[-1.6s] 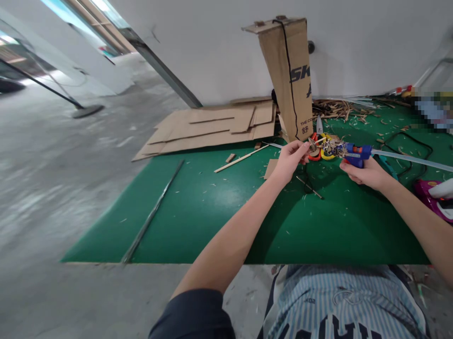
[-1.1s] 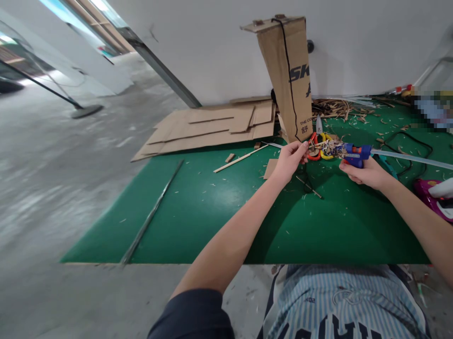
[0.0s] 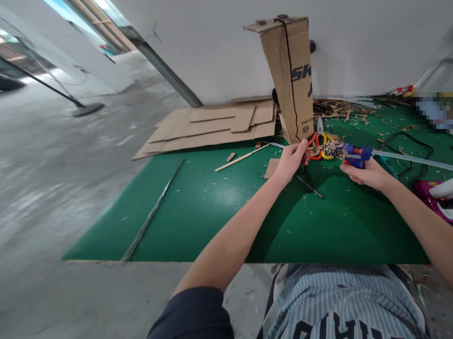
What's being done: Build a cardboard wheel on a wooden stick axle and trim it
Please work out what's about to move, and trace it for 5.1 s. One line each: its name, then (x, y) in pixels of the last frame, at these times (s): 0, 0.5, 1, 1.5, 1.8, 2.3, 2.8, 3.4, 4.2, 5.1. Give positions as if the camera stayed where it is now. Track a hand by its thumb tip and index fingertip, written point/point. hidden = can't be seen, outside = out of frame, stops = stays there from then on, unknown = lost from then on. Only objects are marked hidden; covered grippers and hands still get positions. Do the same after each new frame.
left hand: (307, 138)/(306, 159) (310, 141)/(306, 158) (308, 138)/(303, 159) (306, 137)/(302, 160) (305, 139)/(298, 155) (313, 147)/(310, 148) (315, 147)/(307, 149) (315, 145)/(313, 147) (314, 143)/(310, 149) (313, 144)/(306, 149)

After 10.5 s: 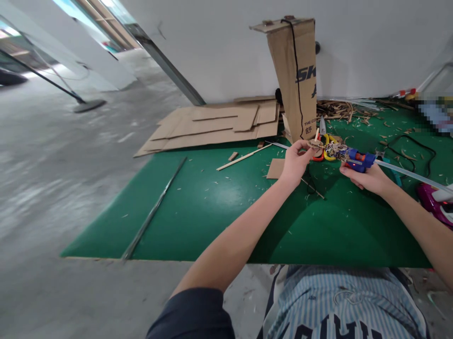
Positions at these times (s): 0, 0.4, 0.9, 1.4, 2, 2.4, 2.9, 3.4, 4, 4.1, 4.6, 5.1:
blue hot glue gun: (359, 160) (361, 157) (359, 159) (358, 159) (357, 160) (356, 160) (355, 160) (355, 160) (356, 160) (358, 159) (376, 152) (377, 152)
cardboard wheel with wooden stick axle: (316, 146) (317, 144) (316, 144) (317, 146) (318, 146) (315, 143) (314, 144) (316, 146) (316, 145) (317, 146) (327, 152) (323, 149)
left hand: (317, 147)/(313, 150) (316, 144)/(313, 147) (315, 145)/(312, 147) (318, 149)/(314, 150) (317, 152)/(314, 152) (313, 149)/(310, 149) (313, 149)/(309, 151) (315, 151)/(310, 153) (315, 151)/(312, 153) (317, 152)/(314, 152) (327, 156)/(324, 155) (322, 151)/(321, 153)

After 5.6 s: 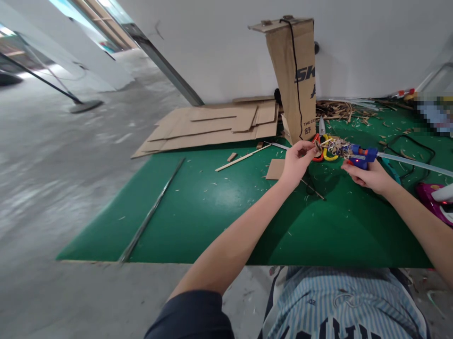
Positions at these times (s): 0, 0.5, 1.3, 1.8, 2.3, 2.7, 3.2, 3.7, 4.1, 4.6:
right hand: (341, 166)/(344, 168) (340, 168)/(345, 169) (341, 167)/(349, 169) (340, 169)/(351, 169) (341, 169)/(351, 170) (340, 170)/(352, 170) (340, 171)/(354, 172) (341, 168)/(344, 170) (341, 168)/(350, 170) (340, 168)/(350, 170)

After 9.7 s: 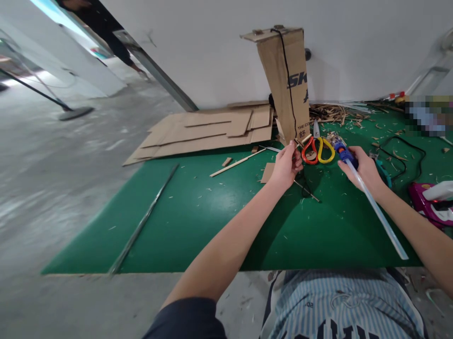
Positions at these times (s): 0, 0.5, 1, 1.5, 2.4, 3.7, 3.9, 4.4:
blue hot glue gun: (345, 154) (333, 155) (332, 159) (332, 156) (340, 159) stops
cardboard wheel with wooden stick axle: (297, 144) (296, 144) (299, 143) (289, 137) (281, 132) (292, 135) (302, 142) (317, 153)
round cardboard disc: hidden hidden hidden hidden hidden (317, 153) (327, 150) (339, 140)
left hand: (295, 135)/(294, 154) (299, 141)/(298, 152) (302, 143)/(298, 153) (295, 139)/(287, 151) (287, 134)/(279, 148) (296, 140)/(295, 146) (304, 145)/(301, 150) (314, 161)/(316, 159)
right hand: (338, 163)/(344, 151) (340, 164)/(340, 151) (336, 166)/(338, 156) (323, 174)/(321, 167) (298, 161)/(303, 166) (323, 159)/(318, 155) (329, 157)/(325, 148) (343, 143)/(339, 139)

